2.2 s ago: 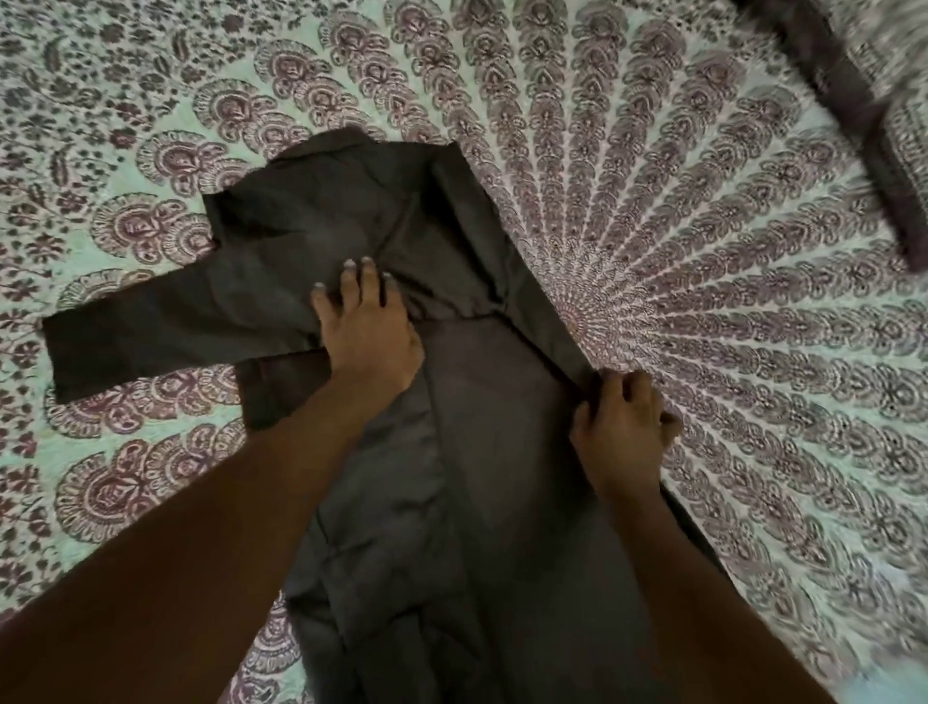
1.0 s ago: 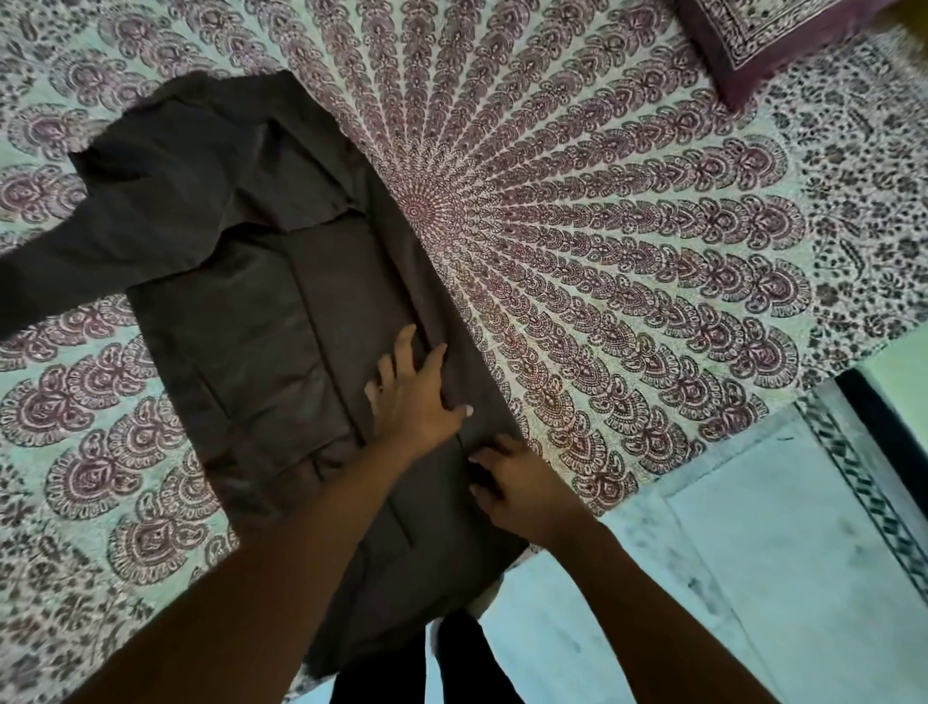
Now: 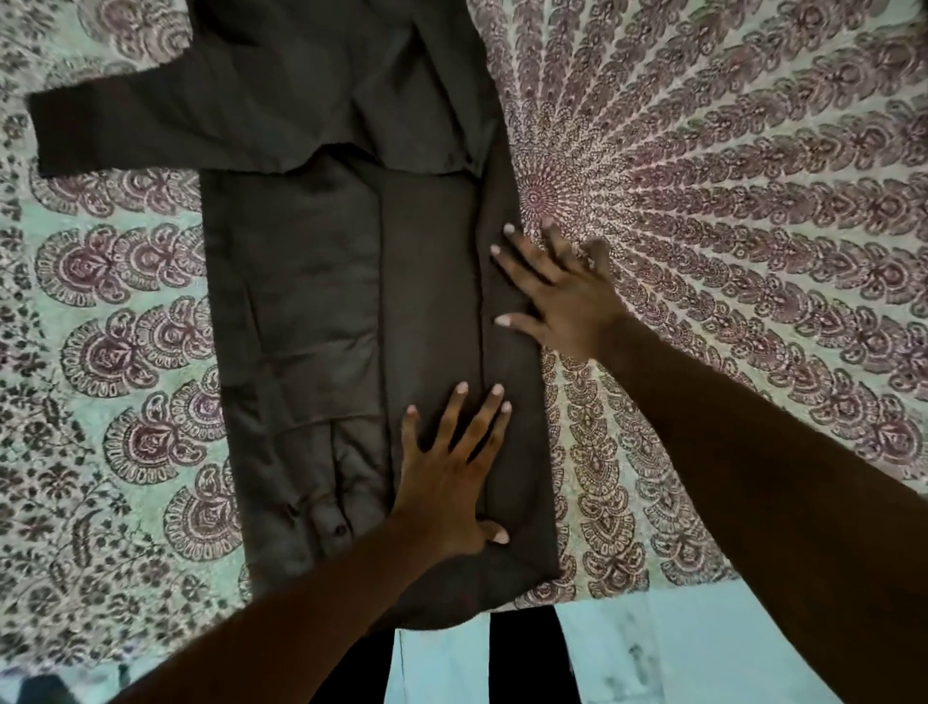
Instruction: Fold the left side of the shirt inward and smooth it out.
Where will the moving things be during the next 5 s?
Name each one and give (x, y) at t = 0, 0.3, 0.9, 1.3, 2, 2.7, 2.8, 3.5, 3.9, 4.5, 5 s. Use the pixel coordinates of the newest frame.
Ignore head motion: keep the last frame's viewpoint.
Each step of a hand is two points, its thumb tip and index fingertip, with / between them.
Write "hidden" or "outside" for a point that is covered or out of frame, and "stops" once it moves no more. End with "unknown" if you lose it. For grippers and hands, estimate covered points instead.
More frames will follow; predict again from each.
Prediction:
dark brown shirt: (377, 276) (371, 280) (371, 281) (390, 280) (375, 230) (366, 217) (368, 221) (365, 241) (364, 242) (361, 236) (366, 247)
left hand: (506, 539)/(501, 404) (507, 537)/(500, 397) (485, 391)/(480, 328) (386, 189)/(380, 127) (443, 33)/outside (436, 45)/outside (427, 38)/(413, 8) (501, 259)/(437, 135) (503, 259)/(421, 129) (500, 262)/(418, 129) (499, 260)/(406, 142)
right hand: (500, 318)/(502, 255) (527, 369)/(512, 306) (507, 263)/(502, 207) (510, 259)/(505, 202) (509, 262)/(502, 204) (510, 261)/(502, 201) (510, 262)/(502, 202) (510, 255)/(498, 208) (464, 143)/(456, 102) (462, 141)/(461, 79) (475, 156)/(469, 99)

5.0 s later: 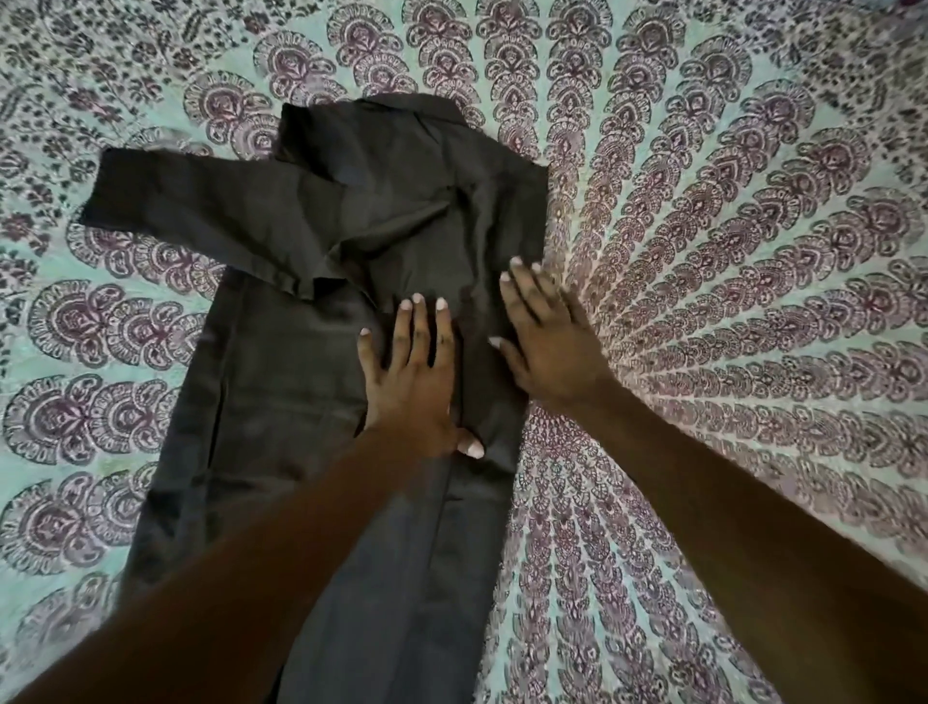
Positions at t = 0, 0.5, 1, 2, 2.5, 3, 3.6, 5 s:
dark brown shirt: (355, 392) (342, 448) (323, 479) (351, 423) (356, 393) (354, 379) (317, 418) (335, 455)
left hand: (488, 447)/(433, 303) (423, 645)/(410, 560) outside/(373, 690) (331, 418)/(333, 380) (188, 240)/(147, 205) (146, 216)/(92, 189) (345, 546)/(364, 519) (314, 649)/(341, 625)
right hand: (497, 335)/(510, 278) (466, 533)/(477, 444) outside/(417, 686) (412, 431)/(408, 409) (342, 284)/(351, 263) (331, 316)/(351, 275) (406, 402)/(406, 399) (420, 589)/(457, 568)

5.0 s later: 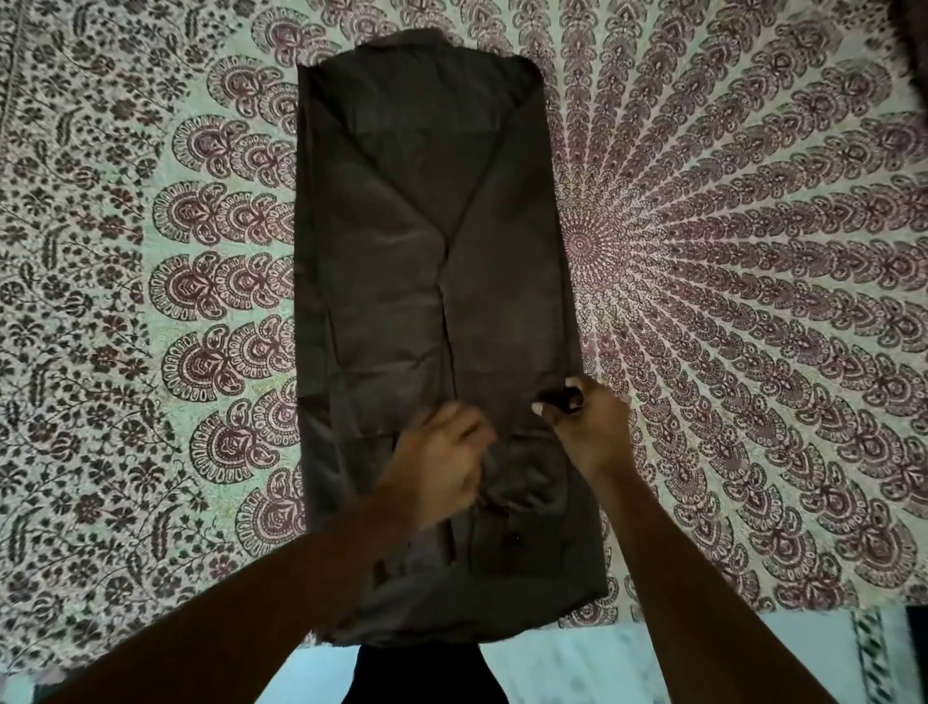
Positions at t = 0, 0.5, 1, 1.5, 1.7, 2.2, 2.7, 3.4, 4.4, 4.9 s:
dark brown shirt: (438, 327) (435, 306) (435, 270) (431, 256) (431, 255) (434, 257) (434, 271) (439, 298) (442, 328) (441, 329)
left hand: (472, 462)/(485, 443) (461, 242)/(455, 214) (473, 223)/(465, 208) (459, 221)/(459, 208) (456, 220)/(457, 210) (480, 203)/(459, 196) (465, 227)/(455, 206) (468, 312)/(449, 280) (400, 488)/(374, 469) (275, 565)/(341, 500)
right hand: (535, 405)/(556, 388) (537, 232)/(545, 246) (528, 106)/(552, 100) (507, 70)/(527, 74) (524, 81)/(545, 77) (517, 167)/(563, 127) (530, 225)/(564, 179) (533, 336)/(560, 284) (534, 521)/(578, 449) (609, 548)/(550, 471)

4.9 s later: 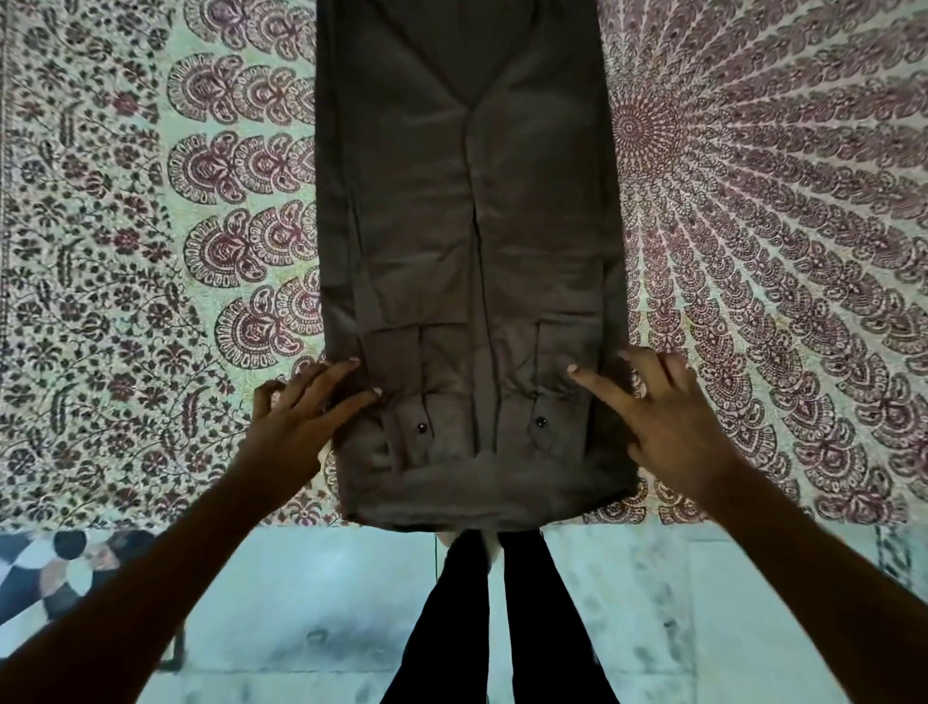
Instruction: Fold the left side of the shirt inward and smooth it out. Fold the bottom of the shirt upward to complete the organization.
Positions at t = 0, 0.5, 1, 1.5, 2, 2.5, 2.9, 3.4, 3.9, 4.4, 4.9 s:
dark brown shirt: (471, 210) (471, 212) (461, 127) (463, 123) (463, 105) (461, 104) (457, 101) (460, 105) (461, 105) (457, 6) outside
left hand: (300, 448)/(364, 390) (345, 422)/(387, 407) (351, 289)/(364, 278) (332, 222)/(338, 247) (335, 203)/(309, 205) (409, 230)/(392, 168) (407, 232)/(395, 169) (410, 234)/(396, 171) (347, 338)/(356, 289) (317, 130)/(330, 98) outside
right hand: (640, 447)/(583, 364) (616, 421)/(560, 410) (587, 237)/(590, 254) (597, 204)/(604, 225) (601, 171)/(616, 184) (479, 231)/(494, 185) (473, 175)/(496, 122) (548, 213)/(573, 153) (591, 314)/(590, 276) (622, 107)/(618, 92) outside

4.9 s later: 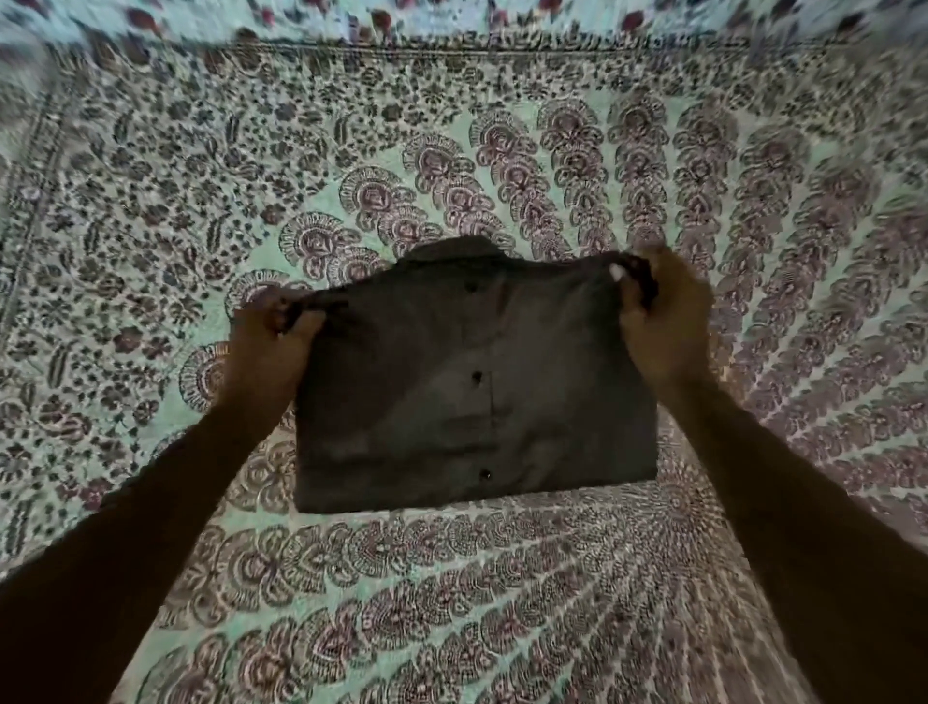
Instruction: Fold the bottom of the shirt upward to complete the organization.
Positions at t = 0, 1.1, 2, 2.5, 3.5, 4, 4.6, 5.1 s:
dark brown shirt: (476, 377) (473, 359) (486, 353) (386, 406) outside outside outside outside
left hand: (324, 312)/(325, 309) (431, 384)/(397, 310) (439, 479)/(424, 430) (301, 500)/(336, 481) outside outside outside outside
right hand: (624, 261)/(624, 256) (564, 311)/(616, 264) (313, 389)/(375, 333) (376, 441)/(380, 382) outside outside outside outside

